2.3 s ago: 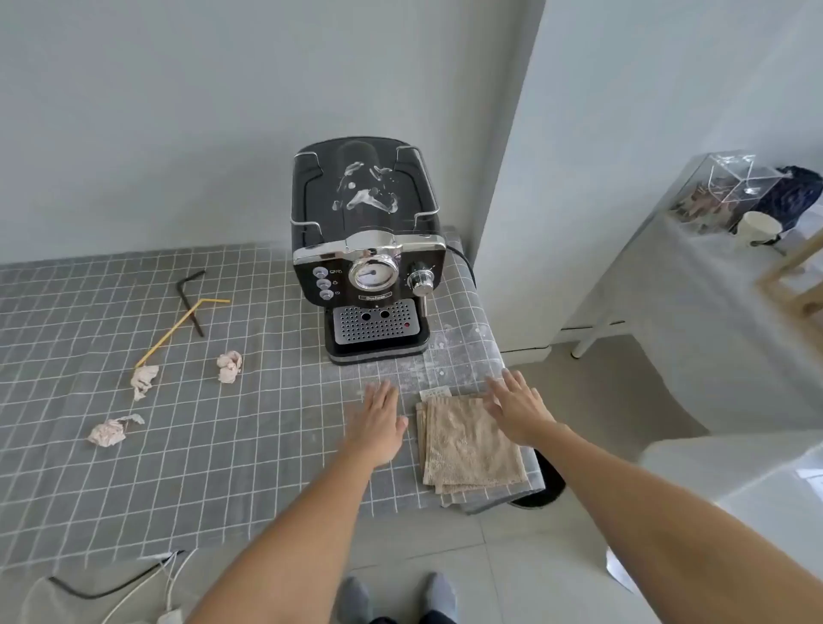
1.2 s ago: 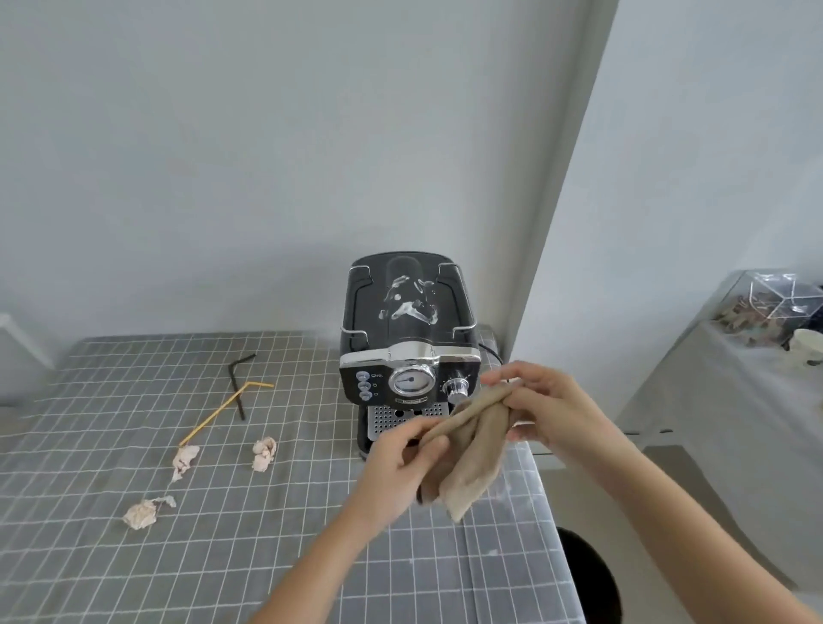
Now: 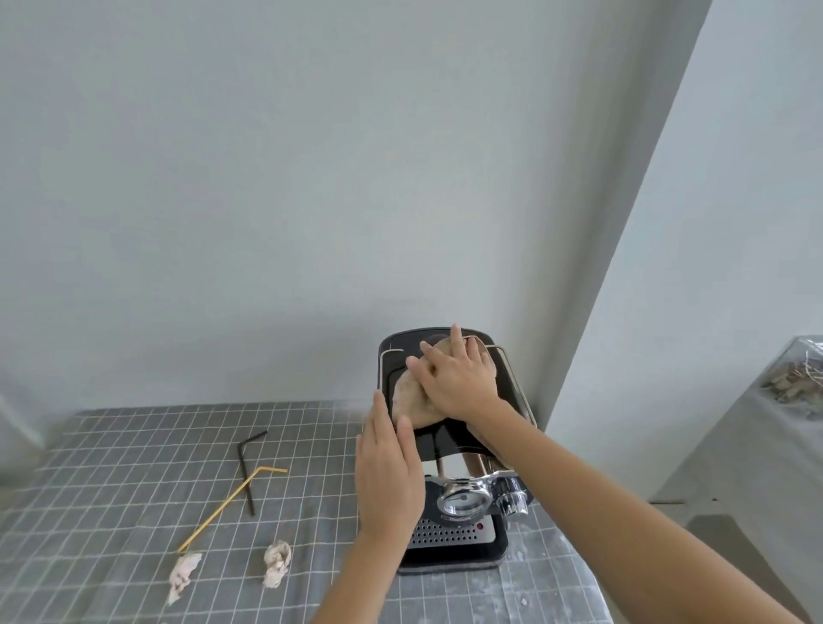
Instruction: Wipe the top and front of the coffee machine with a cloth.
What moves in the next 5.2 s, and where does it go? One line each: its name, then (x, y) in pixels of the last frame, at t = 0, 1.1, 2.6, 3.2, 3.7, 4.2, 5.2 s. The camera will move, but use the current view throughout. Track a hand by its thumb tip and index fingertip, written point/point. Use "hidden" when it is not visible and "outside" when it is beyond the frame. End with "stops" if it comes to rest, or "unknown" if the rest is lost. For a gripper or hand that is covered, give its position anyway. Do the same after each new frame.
beige cloth: (431, 386) (488, 400) (452, 392) (451, 382) (461, 391) (470, 399) (468, 399)
left hand: (405, 417)/(382, 388) (401, 423)/(378, 387) (404, 425)/(379, 391) (404, 427)/(378, 390) (406, 426)/(380, 391) (412, 441)/(393, 413) (407, 443)/(394, 410)
right hand: (416, 359)/(422, 340) (479, 350)/(465, 325) (422, 351)/(428, 325) (417, 336)/(422, 319) (436, 350)/(433, 332) (438, 366)/(431, 351) (433, 362)/(433, 343)

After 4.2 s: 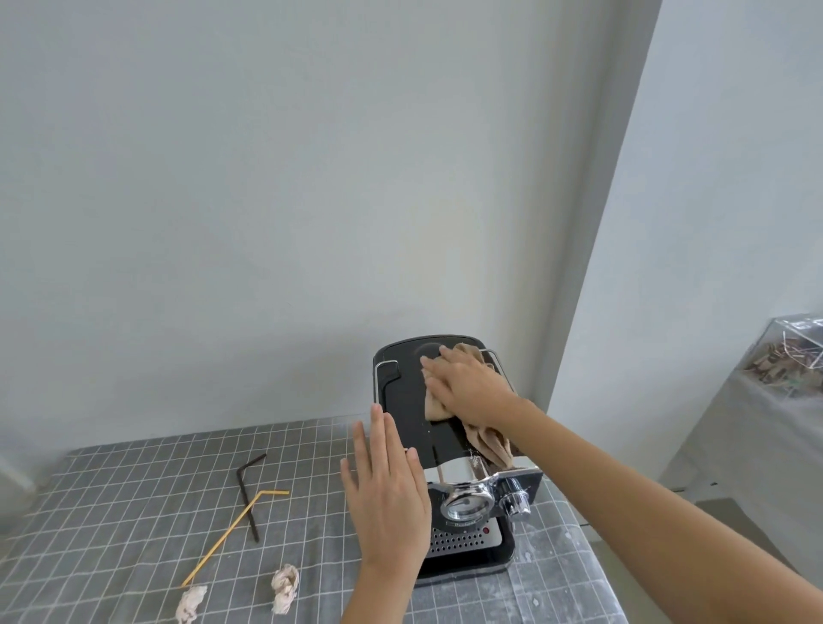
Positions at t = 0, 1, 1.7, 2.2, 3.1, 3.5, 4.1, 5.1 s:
beige cloth: (465, 404) (464, 403) (465, 413) (474, 441) (472, 445) (474, 432) (620, 528) (508, 469)
left hand: (410, 450)/(390, 424) (406, 452)/(392, 421) (404, 451)/(390, 419) (399, 489)/(381, 445) (401, 521)/(387, 472) (401, 518)/(387, 469) (409, 523)/(395, 468) (431, 521)/(400, 470)
right hand: (432, 373)/(424, 360) (427, 370)/(425, 352) (436, 409)/(436, 374) (459, 485)/(443, 458) (425, 458)/(419, 434) (429, 436)/(425, 419) (587, 462)/(585, 429) (495, 401)/(479, 412)

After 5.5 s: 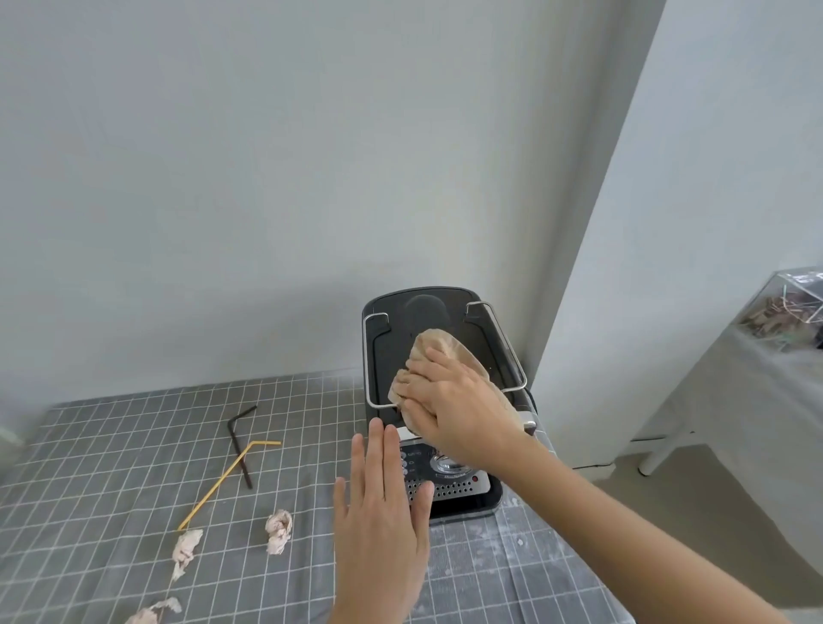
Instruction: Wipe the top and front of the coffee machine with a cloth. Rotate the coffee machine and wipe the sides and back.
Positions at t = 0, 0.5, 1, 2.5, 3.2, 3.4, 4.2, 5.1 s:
beige cloth: (435, 367) (465, 337) (469, 385) (515, 608) (546, 616) stops
left hand: (427, 482)/(392, 435) (428, 484)/(391, 431) (410, 510)/(388, 432) (418, 483)/(388, 426) (360, 350)/(369, 353) (363, 352)/(370, 354) (406, 280)/(411, 291) (500, 354)/(506, 329)
right hand: (412, 398)/(400, 399) (419, 331)/(427, 309) (441, 412)/(449, 385) (485, 586)/(478, 550) (508, 332)/(506, 354) (503, 337)/(500, 351) (449, 379)/(434, 387) (492, 533)/(478, 557)

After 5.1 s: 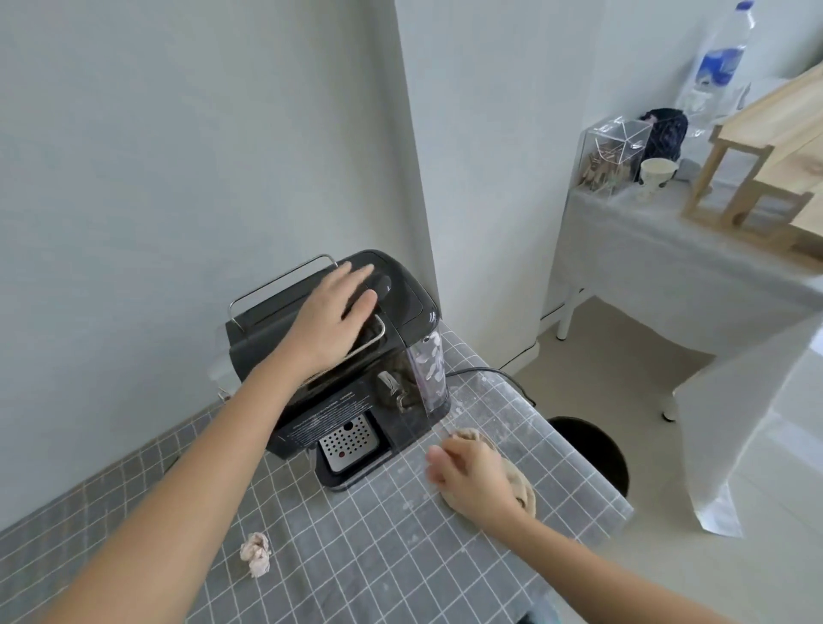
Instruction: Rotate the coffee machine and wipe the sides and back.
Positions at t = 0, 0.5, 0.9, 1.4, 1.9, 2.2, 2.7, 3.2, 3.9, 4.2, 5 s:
beige cloth: (504, 484) (478, 468) (521, 379) (456, 375) (460, 346) (481, 386) (489, 465) (492, 438) (448, 384) (483, 349) (468, 378)
left hand: (372, 291)/(372, 266) (398, 326)/(399, 294) (396, 327)/(400, 299) (394, 327)/(403, 301) (394, 325)/(402, 300) (394, 326)/(401, 301) (393, 325)/(401, 299) (398, 328)/(406, 299) (394, 327)/(407, 302) (395, 327)/(409, 301) (393, 316)/(412, 302)
right hand: (434, 448)/(431, 473) (466, 497)/(461, 474) (511, 380)/(506, 349) (454, 360)/(441, 352) (450, 335)/(429, 339) (472, 370)/(446, 398) (464, 422)/(462, 405) (469, 444)/(459, 435) (447, 383)/(459, 371) (450, 310)/(438, 293) (457, 356)/(448, 345)

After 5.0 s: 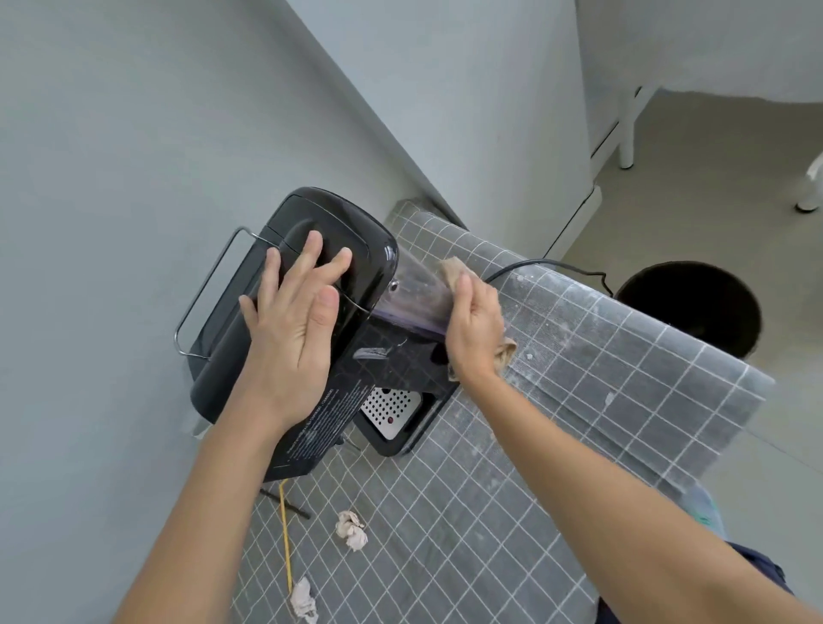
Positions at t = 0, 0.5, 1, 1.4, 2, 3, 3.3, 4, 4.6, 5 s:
beige cloth: (473, 315) (387, 340) (390, 318) (420, 280) (432, 251) (490, 321) (475, 369) (401, 346) (406, 337) (466, 303)
left hand: (325, 285)/(351, 247) (314, 288)/(346, 251) (307, 286)/(344, 251) (299, 284)/(346, 249) (352, 304)/(350, 248) (351, 302)/(352, 249) (352, 303)/(352, 249) (313, 282)/(347, 252) (319, 282)/(349, 248) (321, 282)/(352, 249)
right hand: (467, 274)/(454, 262) (375, 352)/(407, 306) (370, 315)/(377, 276) (404, 289)/(404, 245) (408, 219)/(387, 202) (474, 311)/(469, 300) (458, 354)/(455, 348) (391, 352)/(406, 307) (389, 330)/(405, 281) (458, 261)/(438, 270)

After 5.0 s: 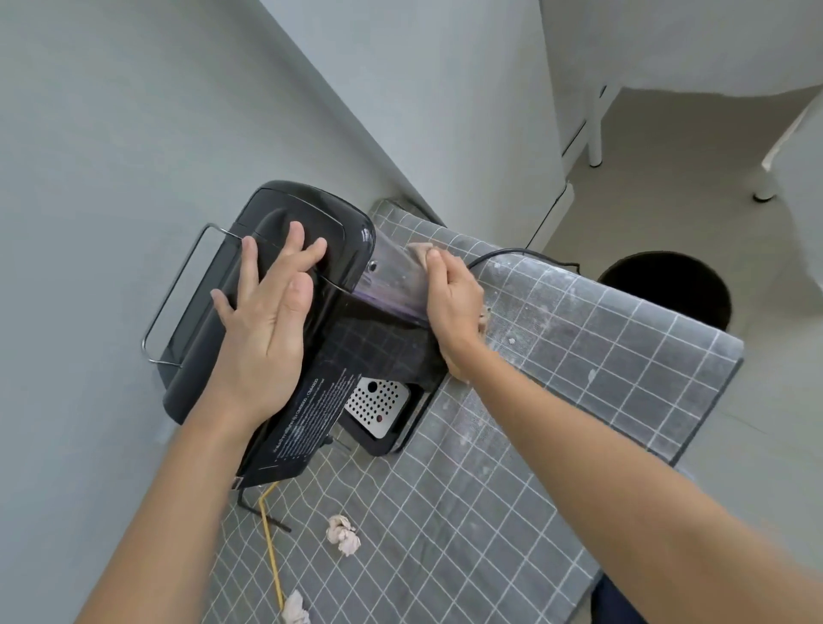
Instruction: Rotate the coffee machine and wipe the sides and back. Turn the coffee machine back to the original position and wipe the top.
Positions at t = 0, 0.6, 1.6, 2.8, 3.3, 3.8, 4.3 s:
beige cloth: (450, 293) (369, 255) (470, 411) (365, 468) stops
black and chrome coffee machine: (306, 332) (306, 332) (306, 332) (312, 340) (305, 318) (320, 316) (318, 319)
left hand: (299, 273)/(330, 239) (295, 275)/(319, 234) (205, 316)/(222, 284) (157, 299)/(176, 313) (153, 373)/(165, 374) (172, 364)/(185, 367) (166, 368)/(185, 364)
right hand: (440, 253)/(420, 264) (381, 268)/(387, 218) (493, 408)/(445, 381) (271, 284)/(270, 320) (233, 186)/(245, 204) (256, 188)/(266, 205) (265, 176)/(281, 207)

